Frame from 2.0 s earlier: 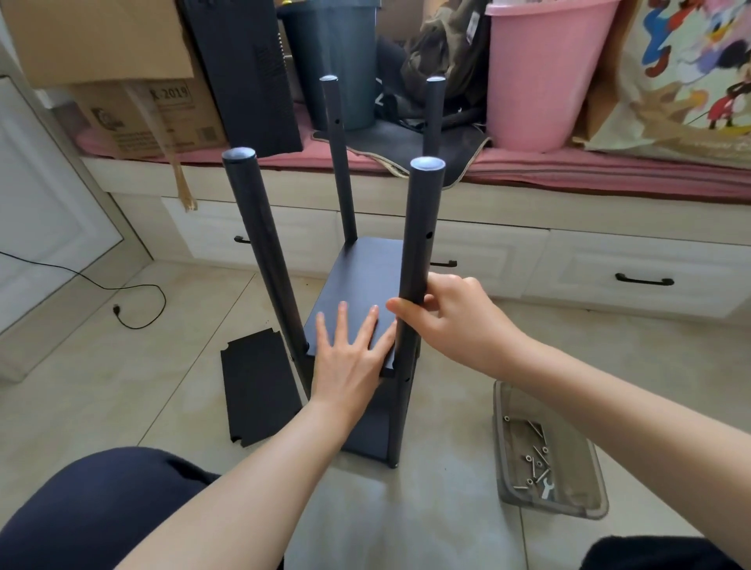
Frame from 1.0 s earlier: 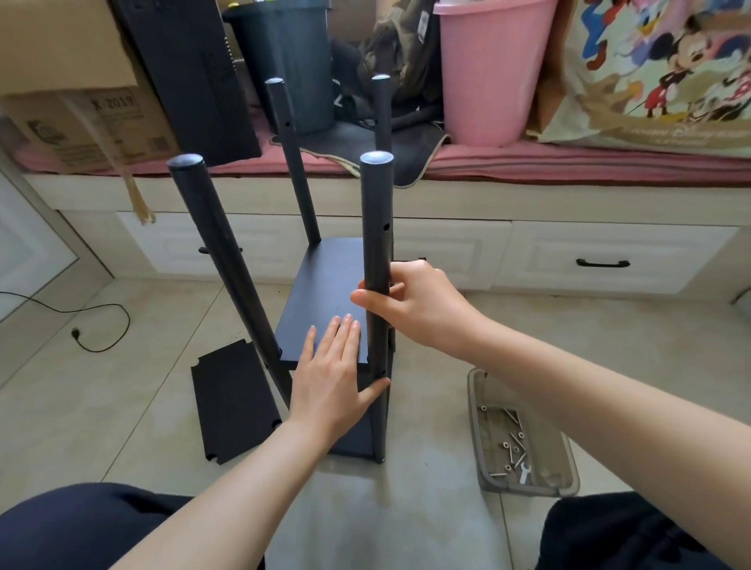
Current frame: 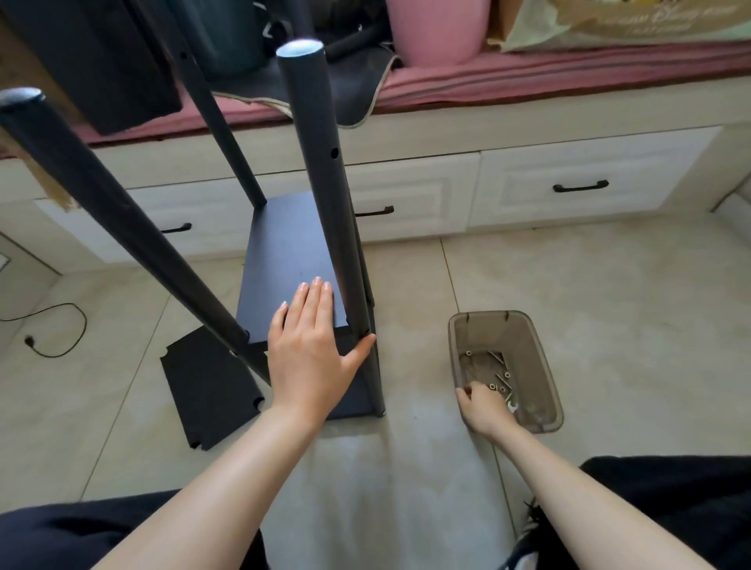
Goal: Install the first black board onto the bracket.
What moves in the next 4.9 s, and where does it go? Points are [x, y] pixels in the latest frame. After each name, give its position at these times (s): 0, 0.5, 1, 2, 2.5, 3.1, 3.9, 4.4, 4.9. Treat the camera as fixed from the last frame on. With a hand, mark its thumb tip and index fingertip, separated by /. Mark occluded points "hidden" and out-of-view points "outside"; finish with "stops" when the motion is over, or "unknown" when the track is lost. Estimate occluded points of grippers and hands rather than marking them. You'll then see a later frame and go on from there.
translucent plastic hardware box: [505, 369] [457, 394] [452, 404] stops
silver bolt: hidden hidden hidden hidden [403, 354] [385, 336] [383, 331] stops
left hand: [368, 333]/[322, 284] [371, 330]/[324, 283] [370, 329]/[325, 288] [376, 330]/[333, 286] [372, 336]/[335, 273] [361, 334]/[336, 275] [350, 336]/[336, 275] [339, 332]/[348, 352] [356, 307]/[365, 317]
right hand: [460, 390]/[469, 399] [414, 416]/[426, 429] [453, 436]/[447, 437] [441, 393]/[436, 392] [414, 365]/[418, 363] [395, 350]/[400, 349] [389, 336]/[391, 338] stops

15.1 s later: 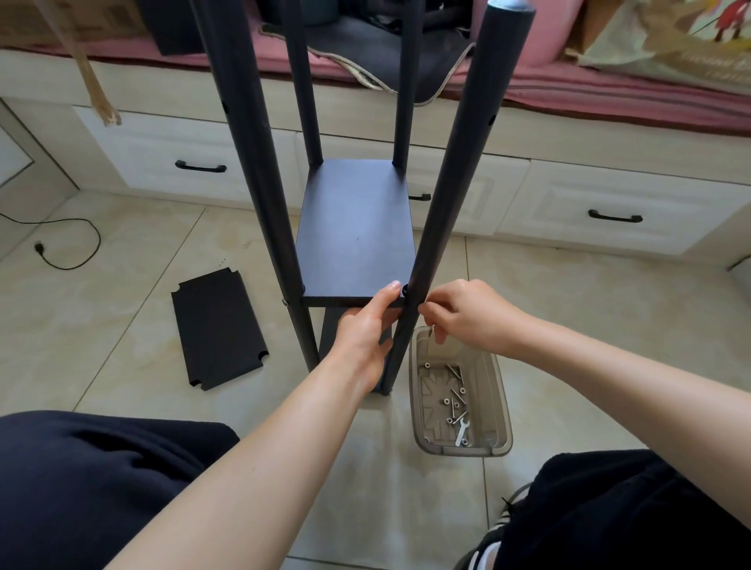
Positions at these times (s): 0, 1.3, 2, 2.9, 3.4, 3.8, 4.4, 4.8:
left hand: [401, 286]/[407, 294] [400, 287]/[400, 296] [402, 289]/[404, 299] [387, 296]/[380, 296] [394, 308]/[397, 268] [417, 313]/[400, 266] [415, 305]/[396, 276] [410, 302]/[391, 284]
right hand: [423, 304]/[435, 331] [425, 310]/[433, 333] [420, 308]/[425, 321] [414, 307]/[409, 281] [416, 304]/[416, 279] [423, 308]/[417, 285] [440, 347]/[442, 349] [432, 374]/[438, 370]

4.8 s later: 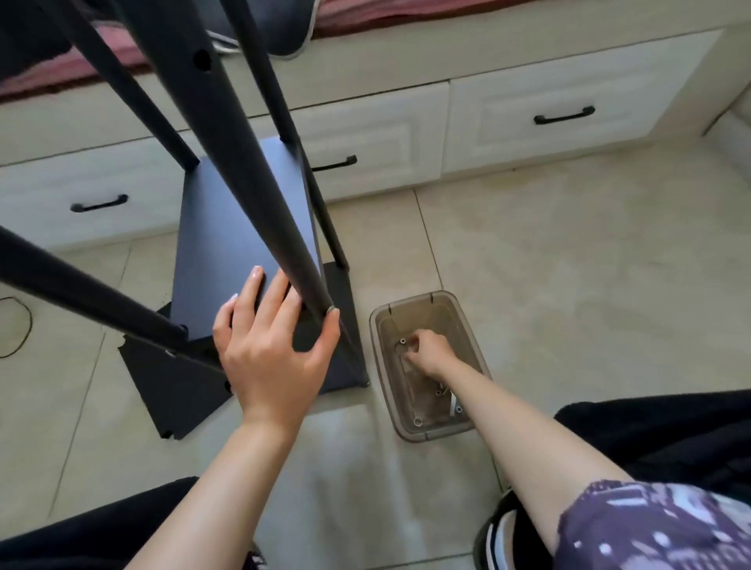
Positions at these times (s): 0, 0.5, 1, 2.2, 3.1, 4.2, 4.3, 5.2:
black four-legged shelf rack: [244, 235] [250, 233] [251, 233] [191, 250] [40, 284] [103, 373] [102, 370] [111, 376]
silver bolt: [332, 309] [331, 310] [332, 312] [305, 298] [77, 345] [142, 430] [145, 428] [148, 444]
left hand: [322, 304]/[300, 287] [324, 301]/[305, 288] [325, 300]/[308, 290] [298, 299]/[278, 272] [70, 347]/[33, 304] [144, 434]/[118, 419] [145, 435]/[122, 420] [147, 441]/[148, 492]
right hand: [405, 353]/[412, 345] [403, 346]/[402, 341] [411, 343]/[407, 341] [318, 285]/[316, 293] [144, 312]/[146, 330] [161, 378]/[172, 382] [160, 376]/[172, 381] [166, 391]/[178, 392]

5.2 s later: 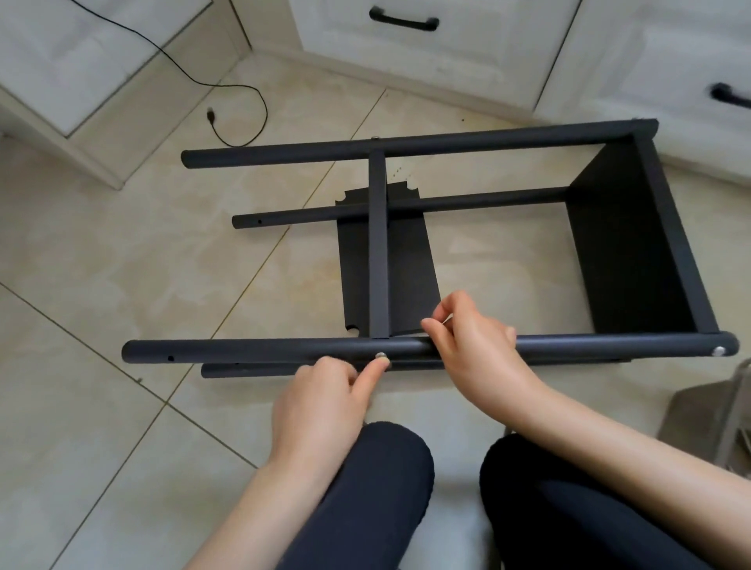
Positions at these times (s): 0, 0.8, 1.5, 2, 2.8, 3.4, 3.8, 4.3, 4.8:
small silver nut: [447, 320] [442, 308] [391, 328] [391, 332] stops
left hand: [386, 355]/[359, 411] [385, 357]/[406, 283] [384, 358]/[401, 274] stops
right hand: [430, 308]/[439, 318] [417, 326]/[427, 321] [389, 326]/[386, 322] [384, 334]/[387, 335] [385, 334]/[388, 340] [381, 332]/[379, 342] [381, 334]/[380, 345] stops

